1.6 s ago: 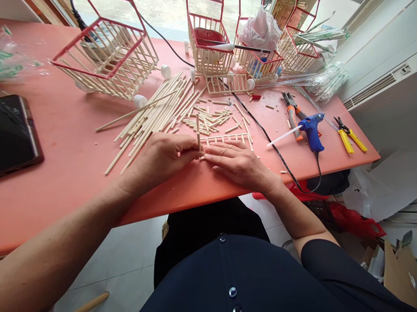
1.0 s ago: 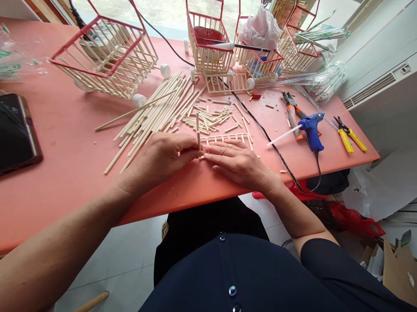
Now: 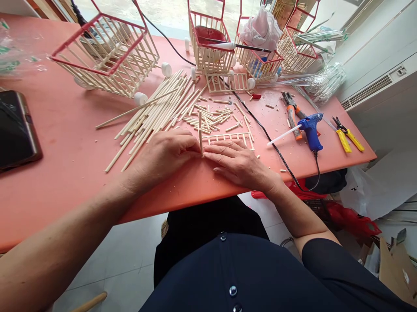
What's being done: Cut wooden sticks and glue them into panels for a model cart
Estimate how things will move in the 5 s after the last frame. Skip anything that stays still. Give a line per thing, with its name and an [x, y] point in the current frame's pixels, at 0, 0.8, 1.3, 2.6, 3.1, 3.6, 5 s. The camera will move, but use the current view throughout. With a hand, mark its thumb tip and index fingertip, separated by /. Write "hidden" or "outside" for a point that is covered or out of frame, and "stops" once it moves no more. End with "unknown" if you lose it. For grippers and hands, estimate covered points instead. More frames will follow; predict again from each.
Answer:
left hand: [195, 147]/[198, 156] [188, 138]/[192, 138] [193, 138]/[196, 138] [193, 135]/[194, 140] [196, 131]/[193, 139] [195, 140]/[191, 147] [196, 138]/[193, 146]
right hand: [214, 167]/[200, 155] [214, 164]/[202, 157] [214, 163]/[201, 157] [260, 136]/[253, 138] [253, 132]/[250, 136] [255, 122]/[252, 125] [225, 88]/[222, 91]

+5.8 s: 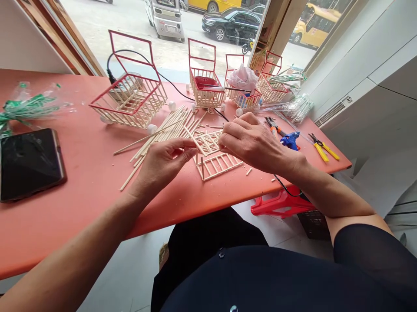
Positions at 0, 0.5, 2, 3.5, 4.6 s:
blue hot glue gun: [291, 140] [291, 140] [291, 140] [291, 140] [315, 133]
ladder-like wooden stick panel: [212, 141] [211, 143] [212, 139] [228, 141] [228, 141]
left hand: [196, 149]/[198, 149] [201, 149]/[198, 151] [207, 151]/[200, 153] [193, 144]/[192, 154] [191, 138]/[192, 138]
right hand: [222, 138]/[223, 153] [222, 138]/[224, 156] [222, 136]/[222, 141] [302, 148]/[299, 148] [302, 140]/[306, 136]

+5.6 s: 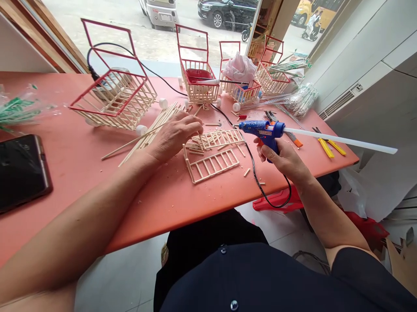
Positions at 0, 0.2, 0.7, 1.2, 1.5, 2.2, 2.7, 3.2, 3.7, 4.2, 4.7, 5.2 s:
blue hot glue gun: [264, 132] [270, 132] [256, 115] [232, 119] [230, 123] [218, 126] [221, 127] [223, 133] [226, 138] [228, 146] [229, 145] [229, 149]
ladder-like wooden stick panel: [222, 138] [220, 134] [203, 109] [191, 102] [198, 127] [201, 134] stops
left hand: [199, 131]/[200, 138] [198, 124]/[199, 130] [180, 118]/[176, 118] [173, 117]/[173, 119] [181, 130]/[182, 133] [181, 145]/[187, 144] [187, 155]/[184, 159] [188, 157]/[189, 159] [190, 159]/[190, 159] stops
right hand: [258, 144]/[255, 145] [263, 145]/[259, 145] [246, 132]/[245, 132] [225, 135]/[226, 137] [230, 142]/[234, 150] [220, 142]/[235, 153] [220, 142]/[234, 153] [221, 148]/[232, 156] [223, 154]/[231, 157] [225, 161]/[237, 163] [227, 160]/[236, 160] [225, 164]/[232, 163]

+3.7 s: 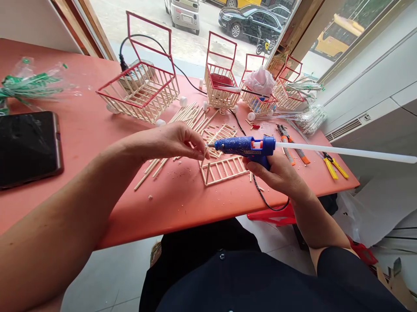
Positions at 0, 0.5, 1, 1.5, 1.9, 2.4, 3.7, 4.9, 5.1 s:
blue hot glue gun: [248, 147] [249, 155] [250, 156] [248, 159] [248, 159] [245, 150] [312, 138] [301, 153] [301, 153]
left hand: [206, 162]/[203, 161] [206, 161]/[205, 161] [207, 161]/[205, 161] [207, 163]/[204, 162] [207, 161]/[204, 162] [208, 162]/[206, 162] [205, 166]/[200, 166] [199, 145]/[202, 145] [199, 145]/[202, 147]
right hand: [241, 163]/[246, 165] [243, 169]/[252, 172] [245, 169]/[252, 170] [242, 172]/[247, 172] [241, 173]/[248, 171] [239, 165]/[246, 165] [297, 153]/[302, 140] [249, 143]/[242, 136] [231, 144]/[226, 141]

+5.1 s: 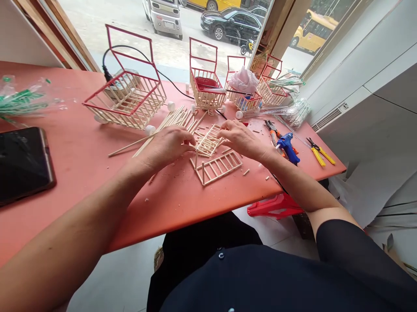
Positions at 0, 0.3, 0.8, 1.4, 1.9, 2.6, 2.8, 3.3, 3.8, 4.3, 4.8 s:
ladder-like wooden stick panel: [209, 140] [208, 140] [212, 141] [214, 141] [215, 146] [211, 145] [211, 146] [207, 148] [199, 148] [197, 150] [196, 150]
left hand: [190, 146]/[194, 148] [190, 145]/[192, 151] [192, 136]/[192, 144] [202, 129]/[203, 140] [196, 133]/[200, 136] [202, 158]/[195, 156] [206, 159]/[196, 157] [202, 158]/[197, 160] [201, 157]/[187, 161] [203, 157]/[188, 162] [205, 157]/[193, 160]
right hand: [222, 142]/[217, 140] [218, 140]/[216, 141] [210, 149]/[202, 134] [220, 159]/[210, 140] [219, 172]/[207, 141] [220, 172]/[208, 140] [219, 172]/[208, 141] [214, 162]/[208, 140] [204, 159]/[216, 141] [202, 165]/[220, 144] [201, 162]/[220, 143]

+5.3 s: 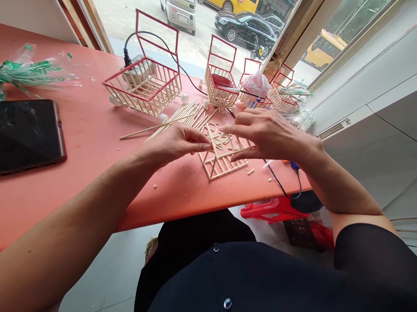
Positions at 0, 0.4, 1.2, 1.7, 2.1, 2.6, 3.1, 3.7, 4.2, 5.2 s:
left hand: [219, 152]/[206, 154] [220, 151]/[211, 153] [216, 151]/[209, 153] [214, 149]/[207, 153] [214, 150]/[207, 154] [216, 151]/[207, 154] [208, 144]/[200, 144] [216, 163]/[221, 161] [217, 163]/[221, 165] [221, 145]/[210, 150]
right hand: [229, 156]/[220, 134] [229, 157]/[219, 134] [228, 161]/[218, 136] [228, 160]/[216, 135] [229, 161]/[216, 136] [229, 161]/[217, 137] [227, 161]/[216, 137] [225, 155]/[215, 137] stops

